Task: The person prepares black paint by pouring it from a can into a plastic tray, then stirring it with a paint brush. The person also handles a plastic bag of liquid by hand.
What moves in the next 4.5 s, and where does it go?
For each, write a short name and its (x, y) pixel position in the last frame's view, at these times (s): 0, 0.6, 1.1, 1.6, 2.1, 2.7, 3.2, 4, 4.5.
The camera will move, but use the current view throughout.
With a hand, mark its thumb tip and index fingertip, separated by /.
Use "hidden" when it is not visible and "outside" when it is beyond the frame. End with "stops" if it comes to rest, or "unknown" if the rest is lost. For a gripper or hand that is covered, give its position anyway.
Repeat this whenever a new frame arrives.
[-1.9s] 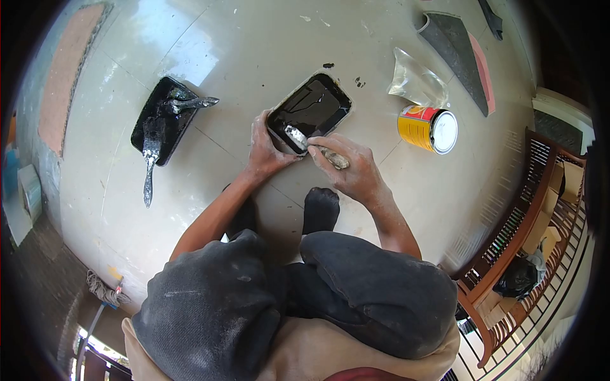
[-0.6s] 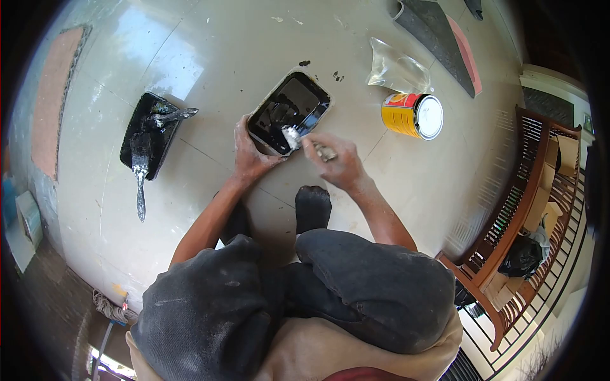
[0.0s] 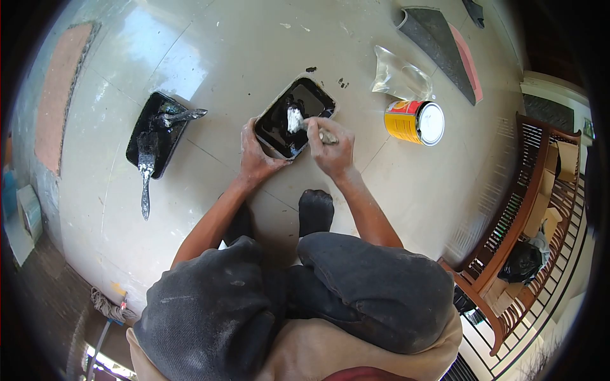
paint brush with white-stained ferrule: (299, 121) (309, 109) (320, 121) (296, 130) (317, 109) (326, 140) (334, 147) (348, 147) (334, 130)
right hand: (311, 124)/(310, 124) (322, 110)/(320, 111) (329, 118)/(330, 120) (307, 130)/(304, 131) (336, 108)/(330, 112) (351, 146)/(344, 149) (358, 154)/(353, 158) (375, 157)/(369, 159) (352, 154)/(352, 143)

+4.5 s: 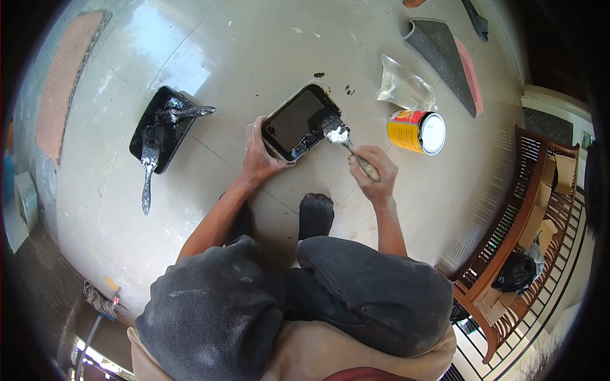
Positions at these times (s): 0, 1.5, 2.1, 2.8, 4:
paint brush with white-stained ferrule: (339, 135) (328, 147) (339, 164) (337, 140) (348, 139)
right hand: (356, 159)/(357, 148) (358, 158)/(348, 158) (360, 174)/(361, 180) (352, 162)/(354, 155) (372, 142)/(363, 145)

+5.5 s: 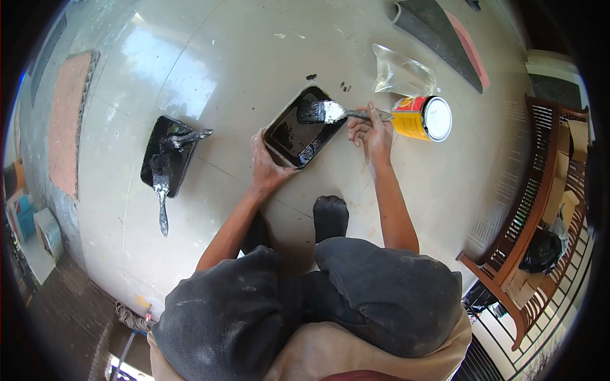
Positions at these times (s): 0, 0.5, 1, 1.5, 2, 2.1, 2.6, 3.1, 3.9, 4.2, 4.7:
clear plastic bag of liquid: (402, 74) (402, 74) (402, 74) (402, 74) (402, 74) (405, 74) (402, 70) (391, 70) (448, 206) (409, 209) (423, 198)
left hand: (302, 163)/(267, 126) (300, 165)/(266, 126) (301, 164)/(268, 126) (303, 166)/(253, 123) (291, 180)/(243, 133) (290, 181)/(243, 134) (289, 179)/(250, 135) (284, 183)/(247, 141) (317, 197)/(313, 190) (400, 221)/(411, 201) (419, 203)/(430, 191)
right hand: (373, 104)/(359, 110) (374, 114)/(359, 115) (364, 125)/(351, 117) (400, 151)/(384, 155) (438, 86)/(434, 88) (436, 86)/(430, 85) (439, 65)/(437, 59) (419, 61)/(430, 54) (461, 202)/(485, 211) (417, 210)/(431, 214) (427, 203)/(437, 195)

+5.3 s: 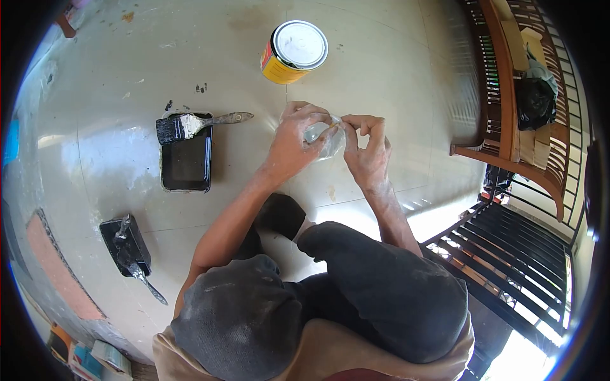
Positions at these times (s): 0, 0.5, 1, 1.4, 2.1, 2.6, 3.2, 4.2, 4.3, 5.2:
clear plastic bag of liquid: (322, 137) (316, 133) (315, 143) (316, 152) (314, 149) (317, 152) (317, 151) (325, 155) (324, 156) (311, 148)
left hand: (329, 132)/(329, 123) (323, 132)/(322, 122) (318, 141)/(323, 131) (319, 153)/(325, 139) (318, 151)/(326, 139) (327, 149)/(330, 141) (322, 148)/(327, 138) (337, 157)/(342, 147) (337, 156)/(342, 148) (341, 147)/(342, 143)
right hand: (348, 125)/(359, 126) (340, 128)/(350, 122) (329, 143)/(326, 129) (339, 147)/(337, 140) (326, 143)/(326, 127) (336, 130)/(337, 132) (330, 145)/(328, 134) (355, 135)/(354, 131) (357, 134)/(355, 130) (355, 132)/(345, 128)

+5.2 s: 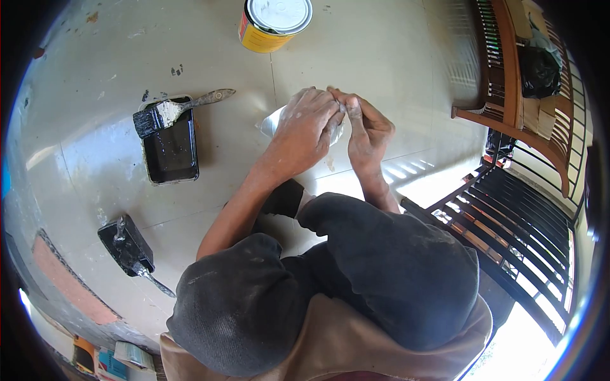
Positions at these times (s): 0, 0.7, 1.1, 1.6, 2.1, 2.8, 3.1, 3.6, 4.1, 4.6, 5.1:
clear plastic bag of liquid: (300, 123) (302, 126) (310, 129) (317, 127) (316, 126) (317, 132) (316, 128) (312, 131) (303, 130) (280, 146) (257, 149)
left hand: (335, 118)/(336, 113) (343, 127)/(345, 124) (332, 128)/(333, 124) (334, 124)/(337, 112) (338, 130)/(335, 111) (334, 130)/(335, 120) (321, 122)/(322, 114) (311, 122)/(316, 111) (295, 120)/(295, 112) (283, 150)/(285, 142) (261, 149)/(257, 139)
right hand: (349, 99)/(338, 96) (367, 97)/(354, 100) (358, 90)/(345, 91) (362, 94)/(349, 92) (357, 103)/(347, 104) (350, 113)/(351, 106) (341, 123)/(344, 102) (326, 122)/(327, 115) (345, 97)/(346, 100) (317, 103)/(321, 103) (305, 99)/(309, 99)

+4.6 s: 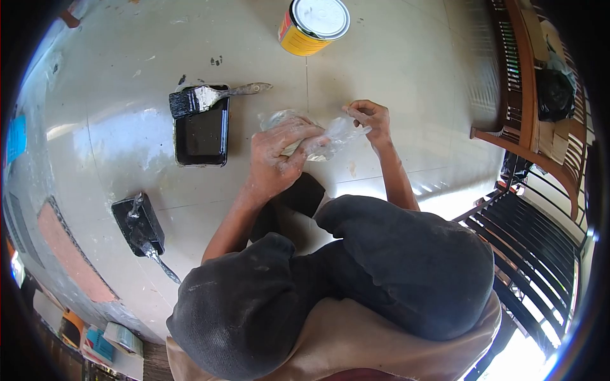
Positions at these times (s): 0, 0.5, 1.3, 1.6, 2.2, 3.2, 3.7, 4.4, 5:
clear plastic bag of liquid: (315, 136) (294, 137) (282, 139) (283, 139) (284, 140) (289, 142) (312, 145) (344, 153) (414, 225)
left hand: (318, 141)/(321, 133) (297, 138)/(295, 127) (295, 138)/(292, 128) (295, 136)/(291, 125) (291, 138)/(286, 127) (290, 140)/(285, 129) (299, 131)/(303, 116) (345, 141)/(349, 119) (420, 219)/(416, 218)
right hand: (347, 109)/(350, 109) (336, 103)/(339, 104) (338, 99)/(342, 92) (343, 95)/(348, 88) (338, 100)/(344, 93) (331, 109)/(334, 91) (386, 172)/(389, 166) (384, 252)/(381, 250) (354, 273)/(352, 272)

